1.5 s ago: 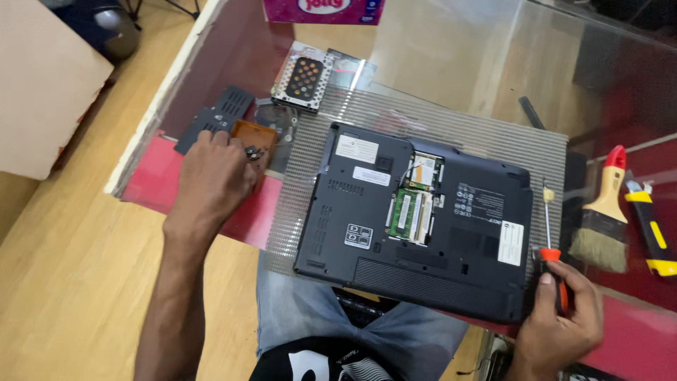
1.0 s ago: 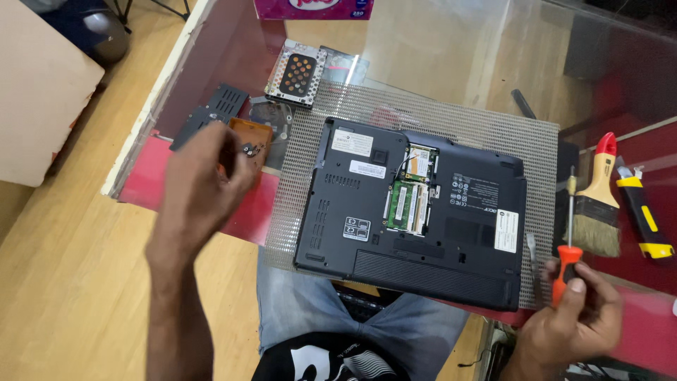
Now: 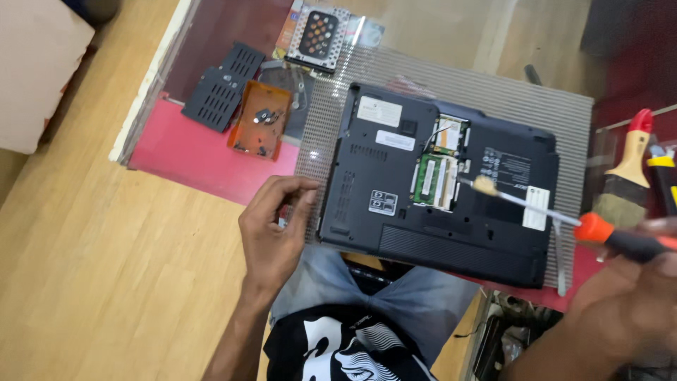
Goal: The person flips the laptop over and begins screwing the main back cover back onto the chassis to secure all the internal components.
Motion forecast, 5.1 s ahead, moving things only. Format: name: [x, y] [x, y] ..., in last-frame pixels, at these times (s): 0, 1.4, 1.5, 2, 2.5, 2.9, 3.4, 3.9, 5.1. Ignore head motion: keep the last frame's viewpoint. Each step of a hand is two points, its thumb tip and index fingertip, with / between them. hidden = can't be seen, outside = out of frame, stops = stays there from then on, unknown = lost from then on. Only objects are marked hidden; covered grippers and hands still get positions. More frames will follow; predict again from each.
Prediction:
orange and black screwdriver: [596, 229] [466, 239] [460, 236] [407, 233] [320, 270] [322, 239] [333, 227] [313, 250] [311, 245]
left hand: [314, 196]/[317, 193] [371, 268]/[321, 278] [372, 267]/[322, 277] [350, 264]/[358, 273] [258, 240]/[282, 234] [313, 255]/[323, 235] [325, 255]/[326, 247] [328, 256]/[330, 249] [221, 223]/[272, 231]
right hand: [666, 257]/[664, 254] [501, 250]/[525, 232] [489, 248]/[513, 228] [432, 250]/[446, 232] [350, 362]/[313, 299] [301, 258]/[363, 220] [335, 289]/[272, 215] [287, 295]/[377, 284] [293, 277]/[312, 219]

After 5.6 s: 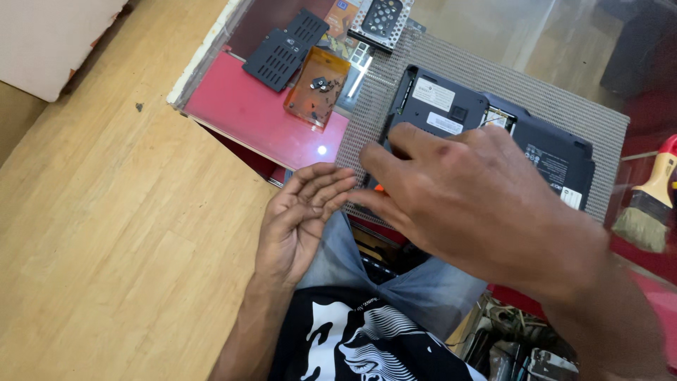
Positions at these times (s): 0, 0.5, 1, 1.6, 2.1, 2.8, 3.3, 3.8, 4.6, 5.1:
orange and black screwdriver: [380, 189] [378, 196] [368, 206] hidden hidden hidden [485, 230] [488, 229] [488, 226] [485, 215]
small black screw: hidden hidden hidden hidden hidden hidden hidden [370, 225] [382, 228] [379, 211]
left hand: [324, 216]/[332, 174] [337, 209]/[346, 198] [354, 223]/[362, 210] [353, 215]/[355, 205] [346, 212]/[352, 200] [314, 193]/[337, 192] [343, 224]/[342, 160] [371, 238]/[377, 158] [380, 230]/[396, 165] [374, 217]/[382, 154]
right hand: [352, 206]/[396, 180] [372, 221]/[396, 189] [417, 211]/[376, 203] [392, 209]/[384, 200] [416, 205]/[378, 210] [371, 228]/[389, 204] [504, 247]/[518, 232] [512, 237]/[525, 228] [509, 232]/[524, 225] [507, 221]/[528, 215]

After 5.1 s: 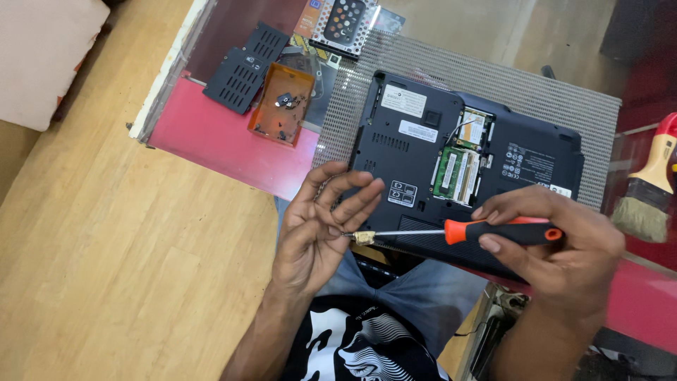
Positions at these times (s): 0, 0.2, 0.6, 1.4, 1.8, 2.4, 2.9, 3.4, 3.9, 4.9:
orange and black screwdriver: [457, 232] [456, 225] [450, 219] [435, 206] [439, 161] [444, 97] [463, 116] [447, 117] [369, 120] [388, 123]
small black screw: [347, 235] [347, 224] [343, 215] [331, 204] [341, 167] [353, 123] [364, 136] [354, 133] hidden hidden
left hand: [342, 241]/[344, 175] [343, 232]/[339, 177] [331, 213]/[319, 167] [328, 213]/[319, 164] [354, 205]/[355, 174] [344, 216]/[359, 177] [345, 217]/[360, 180] [342, 216]/[360, 179] [346, 196]/[353, 171] [390, 151]/[389, 144]
right hand: [480, 238]/[501, 229] [476, 232]/[497, 225] [469, 227]/[491, 216] [458, 213]/[473, 203] unknown

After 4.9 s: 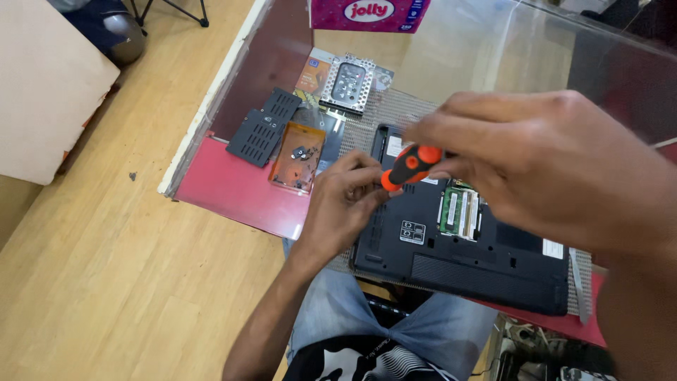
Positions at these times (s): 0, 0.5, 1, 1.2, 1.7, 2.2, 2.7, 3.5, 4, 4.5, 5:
orange and black screwdriver: [400, 175] [397, 175] [394, 163] [391, 169] [396, 167] [389, 176] [384, 175] [510, 194] [532, 261] [553, 273] [546, 271]
small black screw: hidden hidden hidden hidden hidden hidden hidden hidden [412, 238] [444, 241] [449, 240]
left hand: [400, 196]/[398, 191] [387, 192]/[394, 191] [280, 168]/[283, 159] [282, 171]/[285, 164] [300, 163]/[299, 161] [313, 159]/[304, 157] [346, 207]/[344, 200] [364, 215]/[361, 209] [405, 239]/[403, 232] [435, 246]/[434, 242] [436, 243]/[440, 241]
right hand: [426, 175]/[417, 134] [391, 183]/[414, 133] [382, 192]/[381, 153] [377, 188]/[384, 158] [382, 195]/[389, 171] [409, 183]/[401, 183] [397, 181]/[388, 167] [509, 205]/[535, 191] [564, 268]/[578, 264] [582, 281]/[596, 281] [573, 277]/[586, 279]

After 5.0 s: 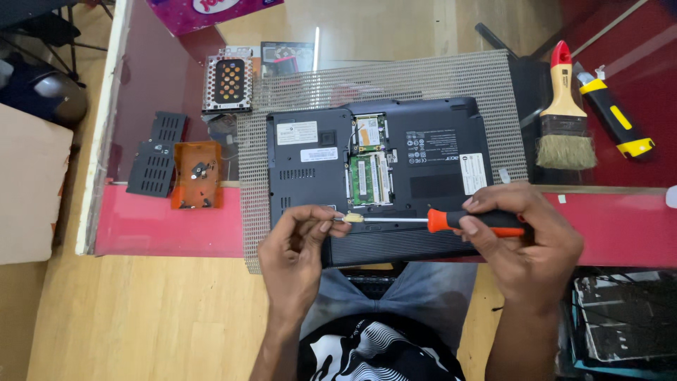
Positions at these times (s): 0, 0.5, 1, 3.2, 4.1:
orange and black screwdriver: [440, 220] [443, 225] [497, 216] [607, 197] [637, 231]
small black screw: [340, 218] [342, 214] [387, 232] [483, 169] [519, 201]
left hand: [327, 225]/[330, 222] [333, 223]/[323, 198] [368, 272]/[330, 195] [395, 275]/[368, 188] [453, 268]/[464, 188]
right hand: [465, 219]/[478, 217] [464, 238]/[493, 224] [544, 214]/[585, 180] [676, 222]/outside outside

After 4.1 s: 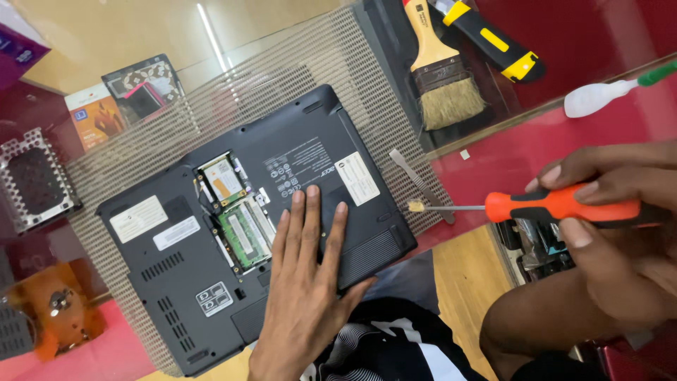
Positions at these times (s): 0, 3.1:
orange and black screwdriver: [524, 207] [450, 197]
small black screw: [402, 208] [343, 219]
left hand: [376, 285]/[344, 210] [293, 260]/[311, 250]
right hand: [574, 220]/[594, 203] [528, 223]/[516, 190]

